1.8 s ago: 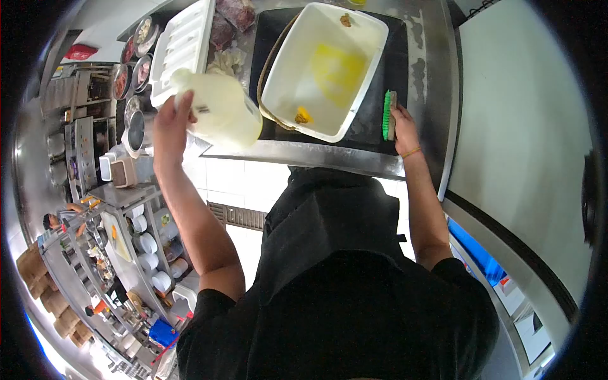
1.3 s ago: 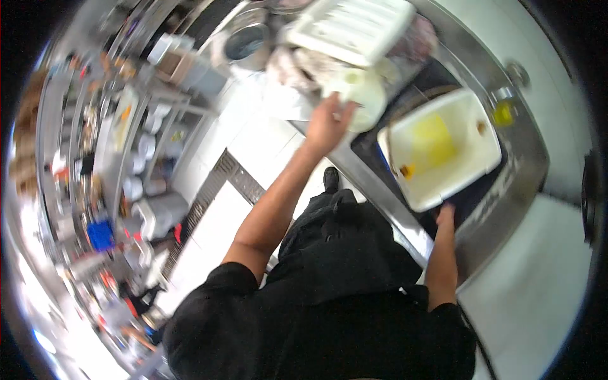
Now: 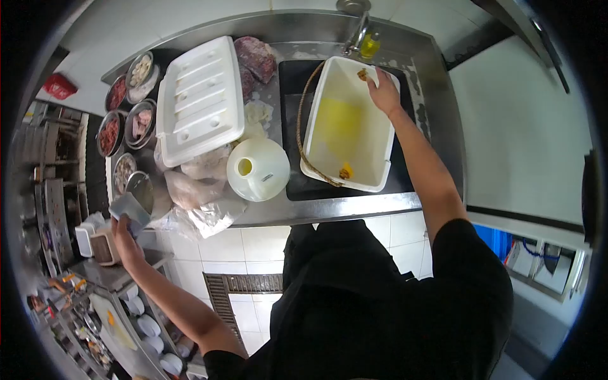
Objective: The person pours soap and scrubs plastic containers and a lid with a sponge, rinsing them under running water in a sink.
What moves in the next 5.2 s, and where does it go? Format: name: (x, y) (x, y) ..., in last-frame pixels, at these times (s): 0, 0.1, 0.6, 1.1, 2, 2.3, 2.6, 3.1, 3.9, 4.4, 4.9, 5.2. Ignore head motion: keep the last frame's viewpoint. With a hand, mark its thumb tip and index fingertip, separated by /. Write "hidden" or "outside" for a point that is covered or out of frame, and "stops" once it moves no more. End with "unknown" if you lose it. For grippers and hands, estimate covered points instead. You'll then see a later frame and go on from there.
gray-blue sponge: (130, 212) (152, 233) (346, 154) (351, 123) (343, 102) (321, 122) (322, 156) (350, 115) (332, 114) (316, 114) (315, 161) (311, 130)
left hand: (125, 218)/(124, 206) (148, 241)/(146, 230) (342, 160)/(336, 146) (349, 123)/(347, 124) (332, 135)/(324, 128) (325, 164)/(319, 152) (323, 158)/(316, 147) (316, 163)/(311, 141) (310, 162)/(298, 144) (312, 150)/(305, 144) (312, 153)/(305, 145) (305, 151)/(303, 147)
right hand: (368, 78)/(377, 67) (355, 65)/(365, 53) (355, 58)/(350, 55) (353, 64)/(344, 64) (339, 106)/(343, 105) (319, 117)/(325, 111) (328, 161)/(319, 156) (343, 121)/(344, 112) (305, 153)/(305, 153) (315, 107)/(315, 109) (305, 144)/(298, 151) (304, 127)/(300, 131)

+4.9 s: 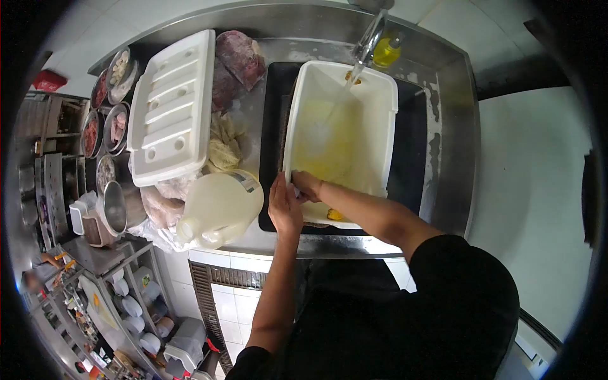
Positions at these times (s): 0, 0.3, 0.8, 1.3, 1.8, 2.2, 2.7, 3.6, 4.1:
blue cooler box with white interior: (340, 144) (337, 147) (330, 156) (331, 145) (330, 152) (325, 153) (332, 157) (345, 146) (355, 143)
gray-blue sponge: (297, 187) (297, 151) (345, 209) (316, 183) (332, 200) (372, 183) (382, 130) (349, 126) (331, 124)
left hand: (289, 186)/(283, 174) (280, 184)/(282, 175) (289, 190)/(282, 172) (290, 187)/(282, 172) (290, 187)/(282, 174) (289, 188)/(281, 176) (292, 187)/(287, 174) (299, 195)/(294, 181) (304, 177)/(297, 163)
right hand: (289, 167)/(281, 172) (288, 148)/(285, 150) (337, 212)/(341, 213) (312, 185)/(312, 179) (326, 205)/(325, 208) (375, 184)/(376, 181) (382, 138)/(383, 135) (339, 121)/(350, 116) (330, 123)/(342, 116)

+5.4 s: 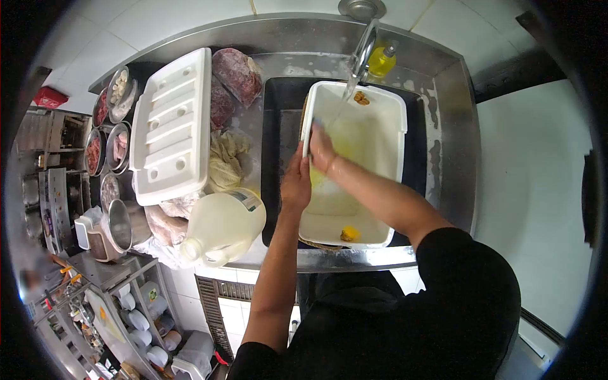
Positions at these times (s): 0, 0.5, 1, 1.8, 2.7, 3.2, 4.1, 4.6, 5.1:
blue cooler box with white interior: (352, 163) (351, 159) (352, 161) (352, 161) (349, 158) (344, 163) (338, 164) (344, 165) (347, 169)
gray-blue sponge: (318, 127) (349, 158) (357, 123) (319, 116) (317, 149) (355, 186) (366, 166) (370, 117) (387, 117)
right hand: (313, 123)/(302, 129) (346, 165)/(348, 157) (351, 112)/(353, 113) (316, 108)/(320, 109) (313, 158)/(315, 146) (355, 195)/(354, 191) (367, 162)/(368, 161) (370, 125)/(370, 122) (392, 135)/(392, 131)

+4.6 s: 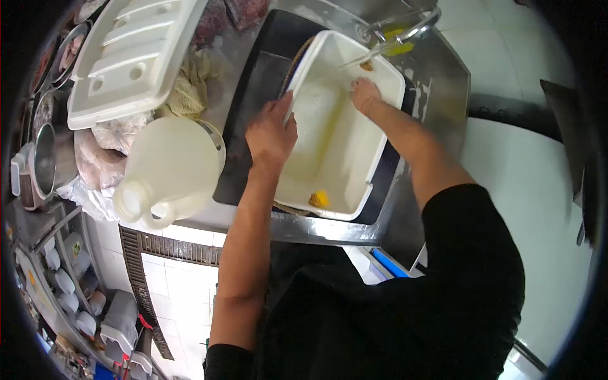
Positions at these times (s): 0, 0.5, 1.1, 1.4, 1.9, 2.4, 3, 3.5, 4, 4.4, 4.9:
blue cooler box with white interior: (335, 124) (337, 130) (336, 127) (342, 123) (339, 120) (339, 109) (346, 115) (348, 121) (347, 128) (342, 131) (341, 130)
gray-blue sponge: (355, 87) (380, 93) (347, 101) (312, 165) (330, 127) (320, 122) (308, 117) (288, 96) (275, 160) (335, 191) (330, 195)
left hand: (289, 118)/(288, 95) (290, 118)/(289, 94) (291, 117)/(287, 94) (291, 117)/(288, 94) (292, 119)/(289, 96) (295, 118)/(292, 92) (299, 115)/(295, 94) (300, 107)/(295, 94) (299, 105)/(294, 94) (277, 182)/(248, 164) (279, 187)/(264, 176)
right hand: (353, 95)/(353, 91) (379, 111)/(379, 108) (346, 109)/(347, 102) (314, 170)/(314, 165) (328, 130)/(330, 118) (303, 87)/(317, 82) (300, 105)/(310, 101) (293, 75)/(283, 73) (273, 128)/(261, 131) (325, 207)/(330, 179) (305, 203)/(301, 196)

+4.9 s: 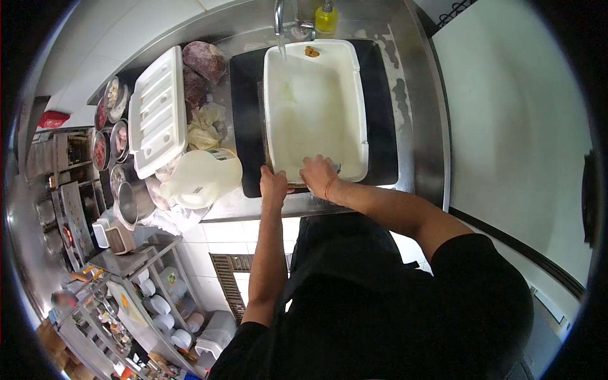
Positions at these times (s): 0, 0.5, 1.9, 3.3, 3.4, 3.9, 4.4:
blue cooler box with white interior: (314, 112) (308, 112) (311, 102) (316, 125) (318, 121) (316, 130) (340, 129)
left hand: (282, 173)/(273, 169) (252, 158)/(252, 156) (250, 156)/(271, 151) (230, 164)/(225, 160) (233, 152)/(226, 147) (266, 112)/(213, 113) (348, 96)/(285, 68)
right hand: (310, 179)/(307, 175) (298, 182)/(296, 175) (280, 166)/(284, 152) (340, 85)/(323, 81) (356, 82)/(337, 82) (390, 124)/(377, 122) (416, 142)/(404, 135)

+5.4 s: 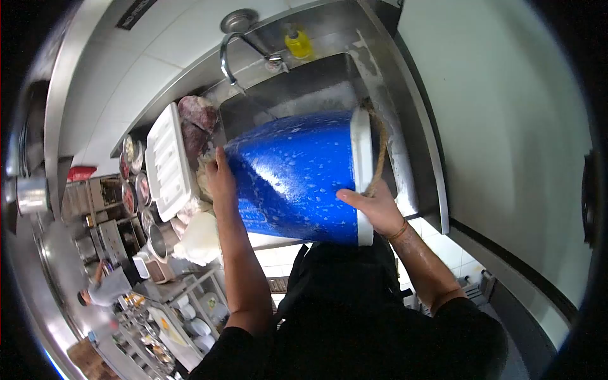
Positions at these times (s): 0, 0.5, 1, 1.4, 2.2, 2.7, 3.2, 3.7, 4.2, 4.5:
blue cooler box with white interior: (297, 178) (301, 172) (307, 149) (322, 145) (301, 139) (298, 125) (294, 122) (271, 135) (263, 146) (274, 144)
left hand: (218, 147)/(219, 159) (209, 148)/(209, 151) (244, 101)/(235, 119) (255, 184)/(265, 172) (258, 192)/(263, 179) (265, 201)/(271, 187) (253, 189)/(263, 178) (244, 221)/(253, 206) (220, 237)/(222, 220) (238, 228)/(227, 218)
right hand: (340, 191)/(337, 182) (338, 179)/(334, 162) (365, 147)/(355, 144) (395, 144)/(379, 140) (370, 125)/(380, 119) (348, 72)/(346, 68) (295, 56)/(301, 56) (292, 57)/(295, 66) (335, 54)/(332, 65) (338, 51)/(333, 62)

